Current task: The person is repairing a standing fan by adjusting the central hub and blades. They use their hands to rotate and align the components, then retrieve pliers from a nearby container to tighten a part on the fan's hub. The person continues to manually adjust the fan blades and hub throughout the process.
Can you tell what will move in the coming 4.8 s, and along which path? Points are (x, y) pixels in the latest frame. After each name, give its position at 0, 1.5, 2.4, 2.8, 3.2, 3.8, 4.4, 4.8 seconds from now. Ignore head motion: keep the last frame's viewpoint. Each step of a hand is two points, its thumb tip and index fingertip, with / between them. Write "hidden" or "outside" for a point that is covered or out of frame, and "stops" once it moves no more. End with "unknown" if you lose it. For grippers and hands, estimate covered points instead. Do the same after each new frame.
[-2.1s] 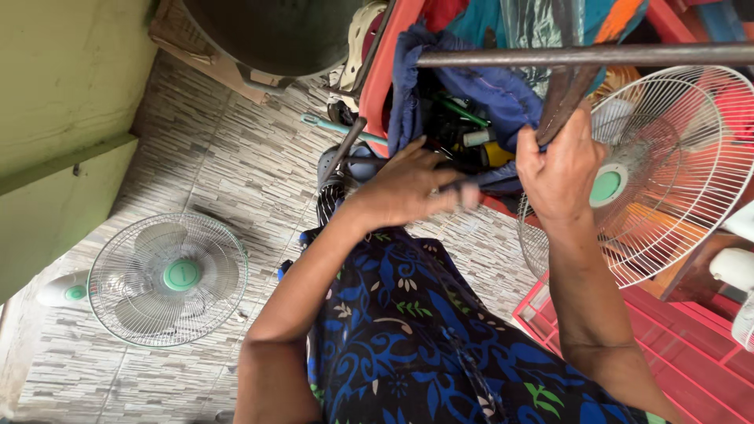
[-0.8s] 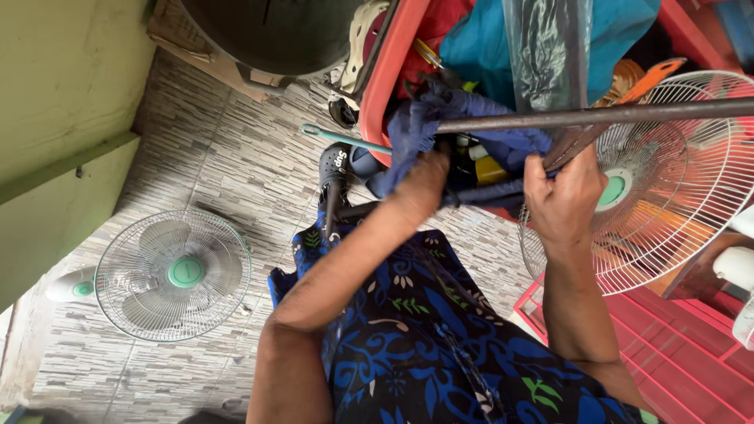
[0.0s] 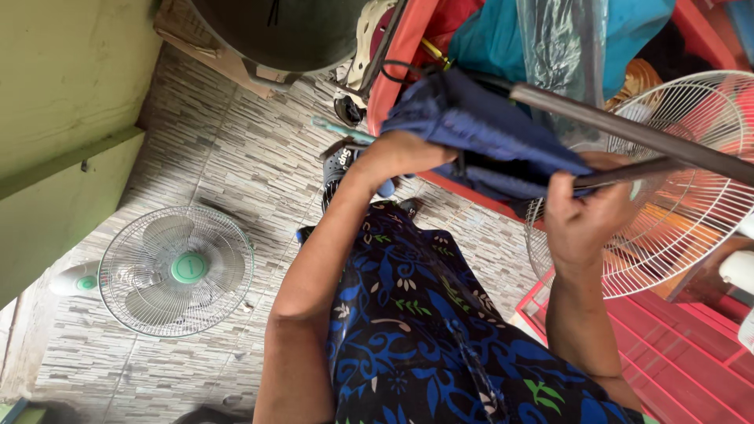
navy drawstring tool bag: (483, 135) (456, 133) stops
large metal T-handle wrench: (642, 165) (467, 27) stops
clear plastic bag of black cable ties: (563, 59) (550, 41) (557, 53) (554, 33) (504, 8) (587, 17) (269, 154) (256, 161)
small green screwdriver: hidden (428, 109) (411, 93) (432, 105) (417, 109) stops
left hand: (463, 154)/(461, 140) (431, 103)/(440, 104) (419, 92)/(416, 95) (450, 153)/(422, 108) (419, 225)/(403, 192) (605, 33)/outside (419, 384)/(334, 267) (290, 238)/(223, 180)
right hand: (573, 167)/(587, 164) (563, 75)/(578, 67) (483, 46)/(500, 36) (499, 66)/(512, 69) (504, 41)/outside (602, 122)/(654, 99) (421, 360)/(474, 259) (266, 251)/(264, 202)

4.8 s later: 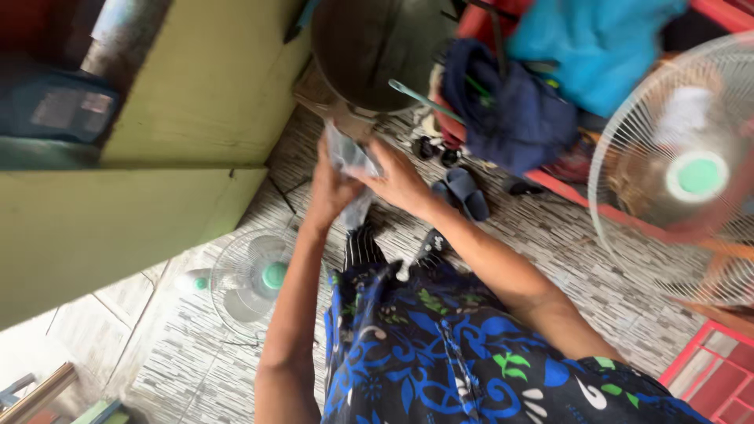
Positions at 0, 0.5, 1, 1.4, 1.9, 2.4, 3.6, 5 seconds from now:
slim dark T-handle wrench: (295, 188) (295, 188) (295, 188) (295, 188) (295, 188) (295, 188) (299, 195) (448, 142)
long dark T-handle wrench: hidden hidden hidden hidden hidden hidden (459, 41) (469, 201)
clear plastic bag of black cable ties: (350, 167) (408, 81) (392, 24) stops
left hand: (372, 175)/(334, 122) (314, 213)/(294, 194) (317, 210)/(305, 202) (311, 193)/(308, 186) (327, 183)/(321, 171) (323, 195)/(322, 189) (294, 205)/(292, 199) (449, 23)/(459, 56)
right hand: (354, 175)/(359, 132) (391, 40)/(402, 11) (351, 173)/(359, 176) (379, 198)/(381, 195) (397, 164)/(398, 162) (427, 35)/(438, 31) (456, 31)/(456, 26) (436, 234)/(436, 225)

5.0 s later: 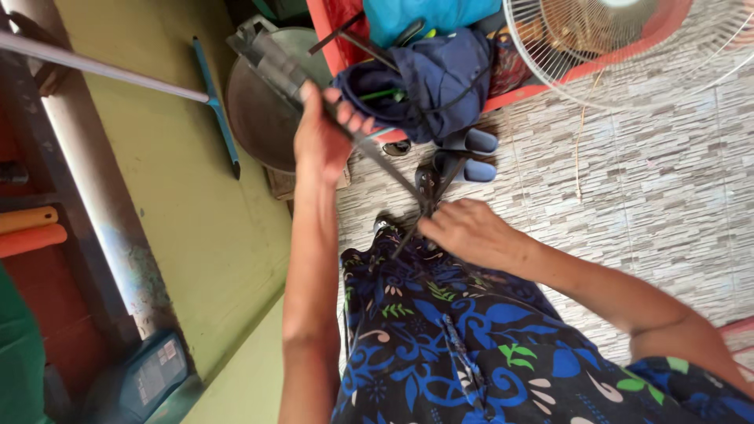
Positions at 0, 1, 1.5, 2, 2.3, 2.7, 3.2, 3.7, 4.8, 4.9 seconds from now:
slim dark T-handle wrench: (383, 165) outside outside outside outside outside outside hidden hidden hidden
long dark T-handle wrench: (434, 198) outside outside outside outside outside outside hidden hidden hidden
green and black pliers: (409, 33) (409, 33) (411, 27) (414, 22) (567, 43) outside outside outside outside outside
left hand: (304, 87)/(333, 99) (392, 132)/(381, 118) (384, 147)/(380, 139) (388, 89)/(379, 77) (554, 67)/(561, 67) outside outside outside outside outside
right hand: (440, 232)/(433, 227) (397, 100)/(390, 94) (415, 42)/(417, 39) (461, 20)/(472, 21) (598, 115)/(626, 108) outside outside outside outside outside

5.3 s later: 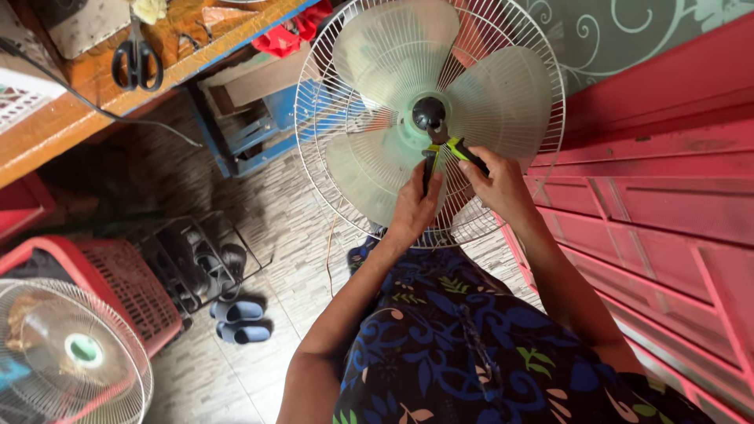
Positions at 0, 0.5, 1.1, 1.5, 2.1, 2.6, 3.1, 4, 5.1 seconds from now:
green and black pliers: (443, 147) (448, 150) (451, 141) (454, 139) (455, 134) (454, 136) (446, 139) (451, 149) (464, 153)
left hand: (440, 169)/(429, 151) (431, 171)/(438, 163) (420, 164)/(408, 153) (411, 114)/(403, 128) (418, 116)/(408, 135) (418, 126)/(401, 141) (408, 130)/(394, 147) (453, 194)/(430, 192) (477, 180)/(484, 179)
right hand: (461, 162)/(466, 149) (446, 188)/(474, 141) (471, 150)/(467, 136) (472, 140)/(480, 145) (468, 135)/(481, 140) (466, 139)/(484, 143) (460, 136)/(479, 131) (479, 164)/(464, 154) (474, 194)/(472, 176)

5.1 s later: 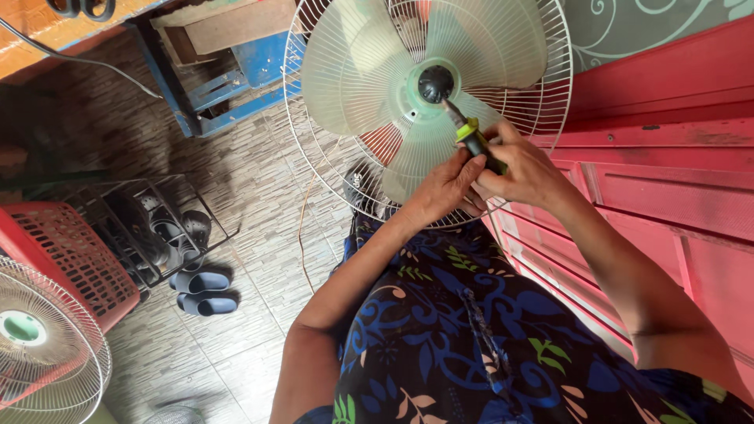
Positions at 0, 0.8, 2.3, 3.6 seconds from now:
green and black pliers: (468, 130) (492, 107) (485, 108) (463, 128)
left hand: (481, 160)/(485, 159) (441, 120)/(413, 107) (445, 111)/(425, 119) (439, 122)/(420, 126)
right hand: (476, 174)/(473, 155) (513, 154)/(500, 110) (498, 165)/(502, 113) (472, 147)/(457, 158)

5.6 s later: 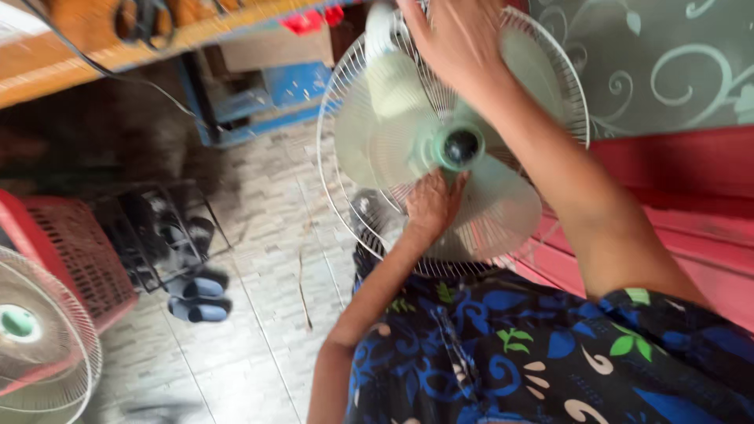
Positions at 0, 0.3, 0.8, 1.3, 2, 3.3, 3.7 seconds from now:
left hand: (466, 176)/(438, 173) (464, 174)/(440, 176) (465, 176)/(440, 180) (475, 176)/(464, 153) (445, 167)/(454, 134) (474, 144)/(458, 134) (471, 151)/(458, 136)

